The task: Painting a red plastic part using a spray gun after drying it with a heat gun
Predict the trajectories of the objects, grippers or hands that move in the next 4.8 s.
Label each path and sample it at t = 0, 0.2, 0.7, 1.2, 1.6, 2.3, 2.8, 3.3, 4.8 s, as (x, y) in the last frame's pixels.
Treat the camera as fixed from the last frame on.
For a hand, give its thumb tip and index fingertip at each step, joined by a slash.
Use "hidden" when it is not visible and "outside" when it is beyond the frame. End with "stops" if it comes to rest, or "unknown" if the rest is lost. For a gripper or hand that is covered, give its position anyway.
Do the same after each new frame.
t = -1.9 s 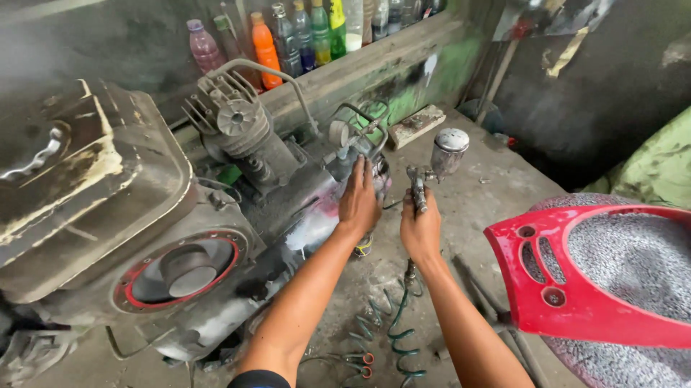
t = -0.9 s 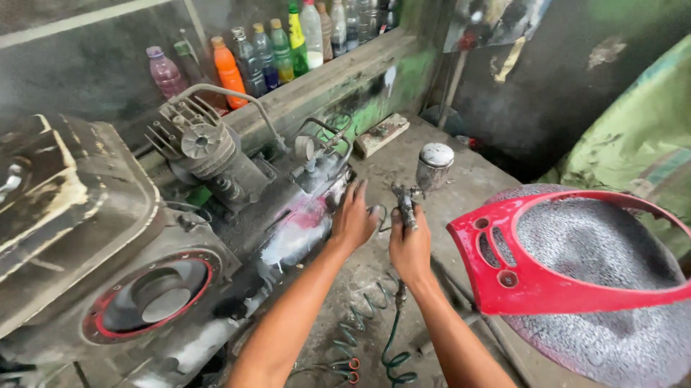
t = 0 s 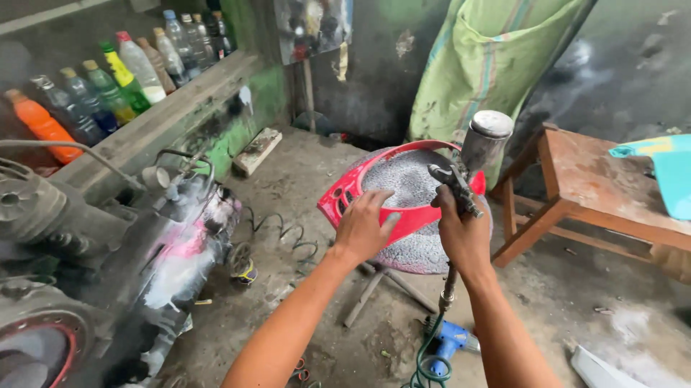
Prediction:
metal spray gun with paint cup: (468, 172) (493, 173) (530, 184) (577, 193) (582, 202) (599, 231) (564, 257) (582, 254) (589, 266)
swivel stool with round speckled seat: (419, 216) (419, 216) (419, 210) (415, 208) (416, 208) (413, 212) (413, 214) (413, 214) (404, 217)
left hand: (395, 218)/(393, 194) (411, 222)/(409, 200) (429, 227)/(429, 204) (449, 250)/(445, 208) (445, 264)/(440, 210) (428, 245)/(423, 201) (428, 246)/(423, 202) (430, 246)/(424, 202) (433, 251)/(422, 203)
right hand: (444, 187)/(437, 201) (466, 183)/(458, 195) (511, 196)/(496, 205) (559, 204)/(535, 219) (581, 218)/(547, 229) (573, 237)/(563, 243) (542, 270)/(541, 279) (561, 267)/(554, 277) (570, 285)/(567, 291)

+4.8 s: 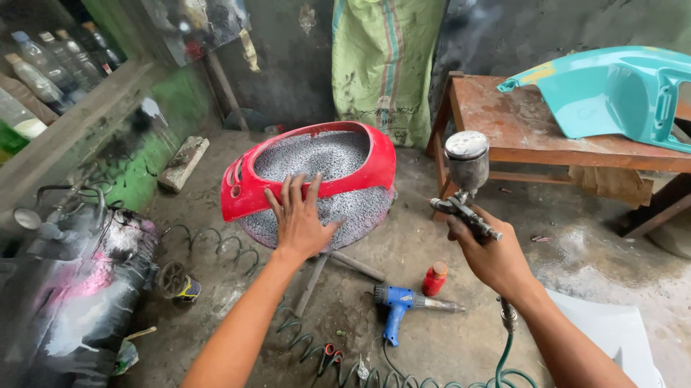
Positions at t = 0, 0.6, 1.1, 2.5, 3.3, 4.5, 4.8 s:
metal spray gun with paint cup: (463, 197) (462, 200) (465, 190) (450, 178) (424, 205) (441, 202) (452, 198)
left hand: (343, 219)/(320, 175) (340, 217)/(314, 175) (336, 215)/(309, 176) (338, 212)/(314, 181) (325, 221)/(293, 175) (327, 224)/(299, 184) (328, 225)/(300, 185)
right hand: (449, 220)/(452, 225) (445, 224)/(446, 230) (449, 215)/(453, 221) (432, 200)/(438, 202) (410, 232)/(413, 233) (425, 227)/(428, 227) (435, 220)/(439, 223)

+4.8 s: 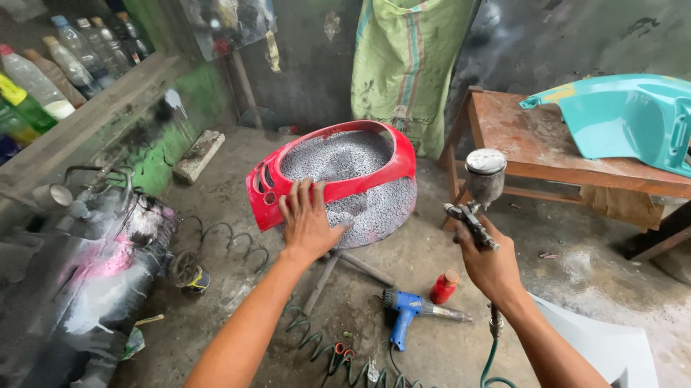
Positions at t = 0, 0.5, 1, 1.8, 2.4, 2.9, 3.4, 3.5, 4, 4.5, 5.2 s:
metal spray gun with paint cup: (475, 206) (449, 213) (472, 196) (444, 203) (451, 144) (436, 149) (425, 138) (421, 140) (422, 166) (449, 167) (451, 189)
red plastic headlight cover: (328, 174) (326, 174) (323, 177) (328, 182) (326, 184) (325, 186) stops
left hand: (348, 225)/(325, 184) (350, 224)/(327, 185) (350, 222)/(332, 183) (290, 186)/(268, 178) (296, 193)/(269, 182) (300, 199)/(271, 189) (313, 212)/(276, 185) (314, 214)/(276, 186) (298, 197)/(277, 185) stops
right hand: (457, 226)/(460, 230) (435, 237)/(435, 241) (457, 215)/(456, 220) (433, 229)/(438, 235) (437, 169)/(446, 178) (420, 170)/(431, 188) (415, 164)/(426, 178) (412, 169)/(425, 181) (417, 197)/(420, 212) (439, 194)/(444, 202) (440, 214)/(448, 227)

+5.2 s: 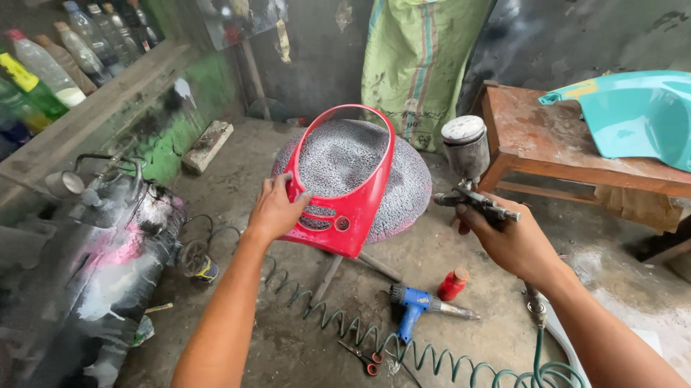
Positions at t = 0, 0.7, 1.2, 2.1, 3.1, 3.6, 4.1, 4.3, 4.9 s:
metal spray gun with paint cup: (470, 186) (467, 217) (474, 195) (456, 255) (468, 264) (474, 212) (473, 207) (467, 225) (466, 193)
left hand: (309, 193)/(288, 177) (310, 195)/(288, 179) (310, 196)/(288, 180) (310, 199)/(286, 178) (302, 194)/(283, 181) (298, 195)/(283, 181) (293, 193)/(282, 183) stops
right hand: (458, 212)/(465, 225) (463, 242)/(466, 255) (462, 217)/(464, 227) (457, 293)/(453, 291) (471, 302)/(470, 297) (476, 250)/(469, 237) (473, 244)/(470, 239) (470, 265)/(466, 257) (466, 230)/(461, 224)

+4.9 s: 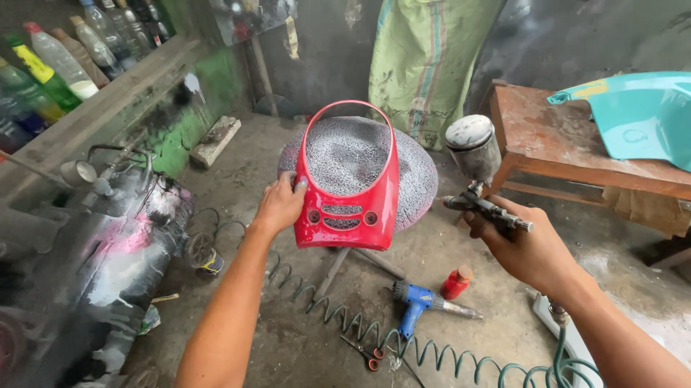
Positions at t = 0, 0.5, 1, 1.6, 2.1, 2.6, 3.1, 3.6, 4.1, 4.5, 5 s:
metal spray gun with paint cup: (476, 189) (465, 205) (456, 201) (449, 168) (439, 122) (422, 103) (405, 86) (395, 79) (371, 73) (360, 73) (344, 88)
left hand: (301, 184)/(292, 177) (301, 184)/(292, 177) (302, 184)/(293, 176) (309, 188)/(297, 176) (318, 196)/(302, 183) (320, 198)/(304, 183) (313, 193)/(296, 172) (309, 188)/(295, 170) (304, 189)/(293, 171) (300, 194)/(289, 177) (296, 198)/(289, 189)
right hand: (475, 225)/(470, 220) (467, 241)/(464, 236) (459, 237)/(457, 234) (443, 201)/(449, 210) (429, 151)/(440, 160) (407, 128)/(423, 137) (389, 110)/(401, 120) (376, 98)/(386, 112) (353, 96)/(361, 112) (345, 96)/(352, 111) (334, 114)/(345, 127)

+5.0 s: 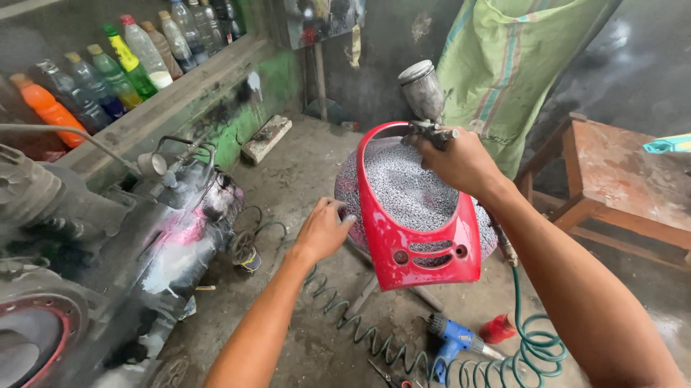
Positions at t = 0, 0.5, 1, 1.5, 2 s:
metal spray gun with paint cup: (429, 120) (441, 155) (445, 161) (479, 201) (488, 206)
right hand: (413, 145)/(422, 160) (429, 182)/(436, 198) (434, 190)/(441, 204) (475, 235)/(479, 247) (487, 243)/(485, 245)

